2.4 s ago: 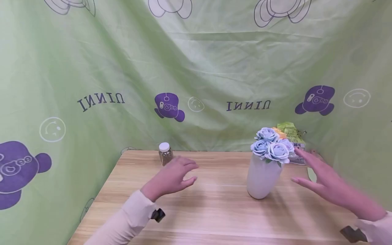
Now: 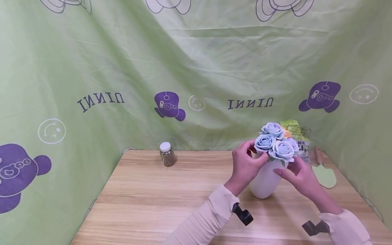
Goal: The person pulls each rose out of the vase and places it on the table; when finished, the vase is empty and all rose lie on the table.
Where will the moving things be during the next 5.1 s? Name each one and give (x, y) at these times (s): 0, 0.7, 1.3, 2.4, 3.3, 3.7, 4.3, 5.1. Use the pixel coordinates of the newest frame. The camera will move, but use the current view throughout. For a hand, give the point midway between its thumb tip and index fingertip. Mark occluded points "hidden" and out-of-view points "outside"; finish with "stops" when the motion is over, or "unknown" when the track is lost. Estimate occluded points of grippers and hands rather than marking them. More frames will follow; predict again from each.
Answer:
light blue rose: (265, 143) (262, 140) (257, 134) (257, 131) (259, 132) (259, 133) (261, 131) (255, 126)
left hand: (266, 148) (265, 143) (263, 138) (260, 134) (259, 135) (259, 135) (260, 133) (256, 130)

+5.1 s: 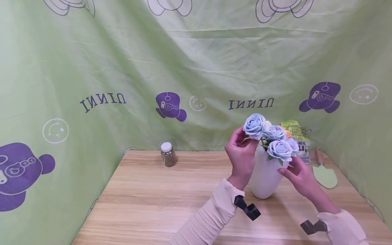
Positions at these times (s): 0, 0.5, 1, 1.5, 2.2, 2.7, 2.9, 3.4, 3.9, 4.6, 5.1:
light blue rose: (255, 126) (245, 122) (235, 118) (228, 114) (227, 112) (214, 107) (208, 106) (195, 107) (193, 117) (206, 127) (223, 143)
left hand: (256, 130) (248, 125) (240, 120) (233, 116) (232, 113) (220, 109) (215, 107) (201, 110) (197, 118) (211, 130) (226, 149)

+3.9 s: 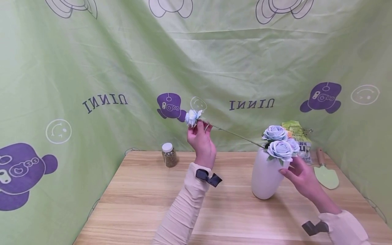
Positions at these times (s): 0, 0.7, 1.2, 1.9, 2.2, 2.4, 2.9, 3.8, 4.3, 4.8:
light blue rose: (194, 118) (206, 127) (224, 142) (230, 160) (232, 164) (233, 167) (235, 168) (233, 171) (236, 175) (236, 175)
left hand: (198, 118) (212, 131) (227, 150) (231, 165) (232, 170) (233, 172) (235, 173) (233, 175) (235, 171) (249, 156)

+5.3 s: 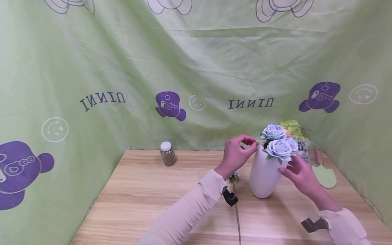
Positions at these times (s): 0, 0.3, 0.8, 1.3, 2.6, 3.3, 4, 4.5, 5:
light blue rose with leaves: (274, 132) (274, 132) (274, 132) (273, 130) (272, 121) (279, 127) (268, 125) (259, 118) (251, 113)
left hand: (258, 143) (265, 142) (269, 141) (269, 141) (267, 134) (273, 136) (270, 134) (262, 125) (256, 120)

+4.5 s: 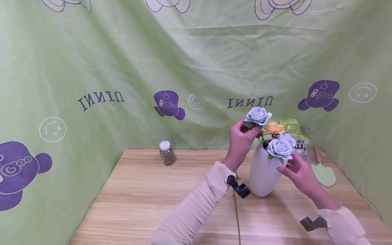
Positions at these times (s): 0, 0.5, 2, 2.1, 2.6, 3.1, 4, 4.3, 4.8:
light blue rose with leaves: (258, 116) (250, 112) (227, 105) (225, 104) (216, 107) (210, 110) (200, 116) (197, 118) (192, 121)
left hand: (262, 124) (255, 119) (235, 110) (233, 110) (226, 112) (219, 113) (207, 119) (204, 121) (199, 124)

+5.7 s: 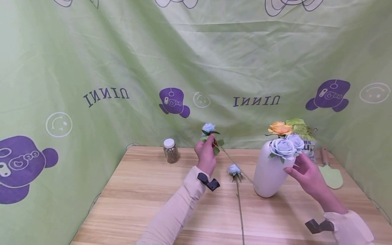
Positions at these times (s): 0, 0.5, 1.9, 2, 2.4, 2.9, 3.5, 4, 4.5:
light blue rose with leaves: (209, 129) (222, 149) (224, 168) (224, 168) (225, 169) (226, 170) (226, 170) (226, 170) hidden
left hand: (213, 137) (224, 158) (224, 180) (223, 181) (223, 183) (217, 179) (235, 154) (265, 138) (277, 136)

